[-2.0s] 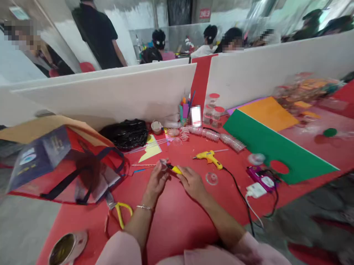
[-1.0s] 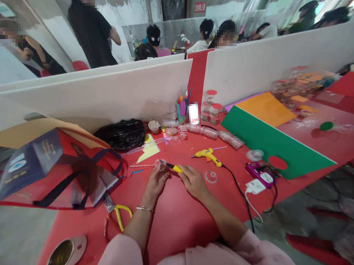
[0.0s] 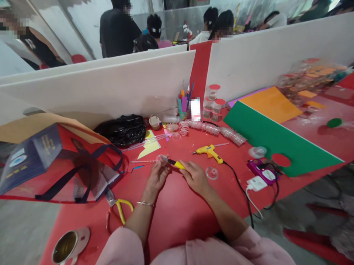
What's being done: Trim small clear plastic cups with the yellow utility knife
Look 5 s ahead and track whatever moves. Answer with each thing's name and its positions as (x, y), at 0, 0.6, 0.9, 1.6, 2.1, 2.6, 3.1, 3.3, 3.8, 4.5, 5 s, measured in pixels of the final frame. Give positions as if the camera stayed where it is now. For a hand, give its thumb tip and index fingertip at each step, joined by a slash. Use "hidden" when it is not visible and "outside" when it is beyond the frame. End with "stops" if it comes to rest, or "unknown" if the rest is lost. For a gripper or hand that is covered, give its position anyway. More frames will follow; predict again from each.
right hand: (182, 170)/(179, 161) (181, 171)/(178, 162) (183, 170)/(179, 161) (186, 167)/(183, 158) (184, 168)/(181, 159) (184, 168)/(182, 159) (187, 166)/(185, 157) (185, 168)/(183, 159) (183, 170)/(180, 160) stops

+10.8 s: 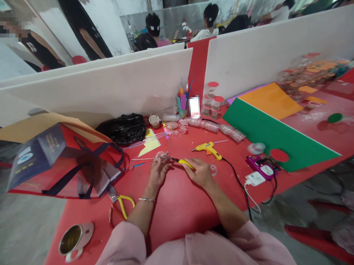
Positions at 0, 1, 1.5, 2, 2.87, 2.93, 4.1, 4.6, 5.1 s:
yellow utility knife: (182, 162) (183, 161) (182, 162) (180, 163) (183, 158) (187, 155) (192, 152) (180, 161) (184, 157)
right hand: (185, 165)/(183, 160) (185, 165)/(183, 158) (184, 166)/(182, 158) (183, 167)/(181, 159) (187, 162)/(185, 154) (189, 161)/(188, 152) (194, 157)/(194, 149) (183, 165)/(181, 157) (187, 162)/(185, 154)

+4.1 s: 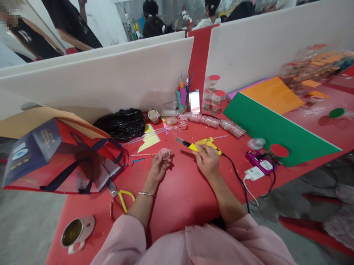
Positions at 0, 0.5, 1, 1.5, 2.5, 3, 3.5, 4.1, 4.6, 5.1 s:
yellow utility knife: (192, 147) (180, 157) (184, 152) (182, 156) (189, 151) (180, 157) (187, 150) (181, 156) (183, 154) (188, 151)
right hand: (194, 152)/(194, 144) (183, 161)/(181, 153) (187, 158)/(186, 150) (187, 159)/(183, 153) (192, 152)/(191, 160) (188, 157)/(183, 157) (191, 154)/(188, 153) (188, 156)/(186, 155) (186, 158)/(185, 156) (188, 156)/(187, 155)

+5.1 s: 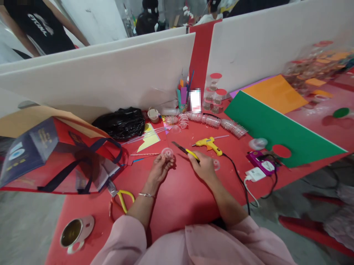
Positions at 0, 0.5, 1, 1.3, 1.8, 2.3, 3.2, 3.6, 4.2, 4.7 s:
yellow utility knife: (188, 151) (181, 156) (182, 156) (183, 156) (179, 158) (181, 158) (182, 156) (184, 155) (180, 158) (180, 158)
right hand: (189, 156)/(187, 155) (185, 158)/(184, 158) (186, 158)/(186, 157) (186, 158)/(184, 154) (182, 162)/(180, 153) (184, 162)/(181, 154) (185, 160)/(183, 153) (186, 160)/(184, 151) (182, 162)/(180, 154) (181, 163)/(179, 155)

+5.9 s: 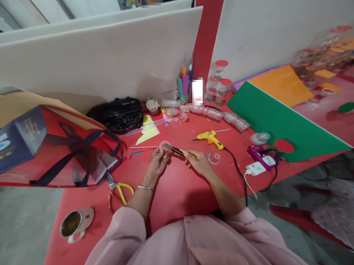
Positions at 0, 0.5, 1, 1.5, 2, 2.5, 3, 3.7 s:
yellow utility knife: (181, 152) (181, 151) (187, 146) (181, 153) (184, 151) (183, 152) (183, 152) (177, 152)
small clear plastic cup: (165, 146) (163, 146) (162, 146) (160, 144) (161, 144) (162, 145) (161, 145) (153, 150)
left hand: (164, 149)/(163, 150) (162, 149)/(162, 149) (160, 148)/(160, 148) (161, 148)/(159, 149) (163, 149)/(161, 150) (164, 149)/(162, 149) (166, 150)/(163, 150) (159, 154)/(157, 150)
right hand: (185, 152)/(182, 157) (184, 154)/(181, 148) (187, 152)/(186, 142) (183, 156)/(180, 148) (185, 154)/(183, 146) (185, 155)/(181, 149) (184, 155)/(182, 149) (177, 155)/(173, 149)

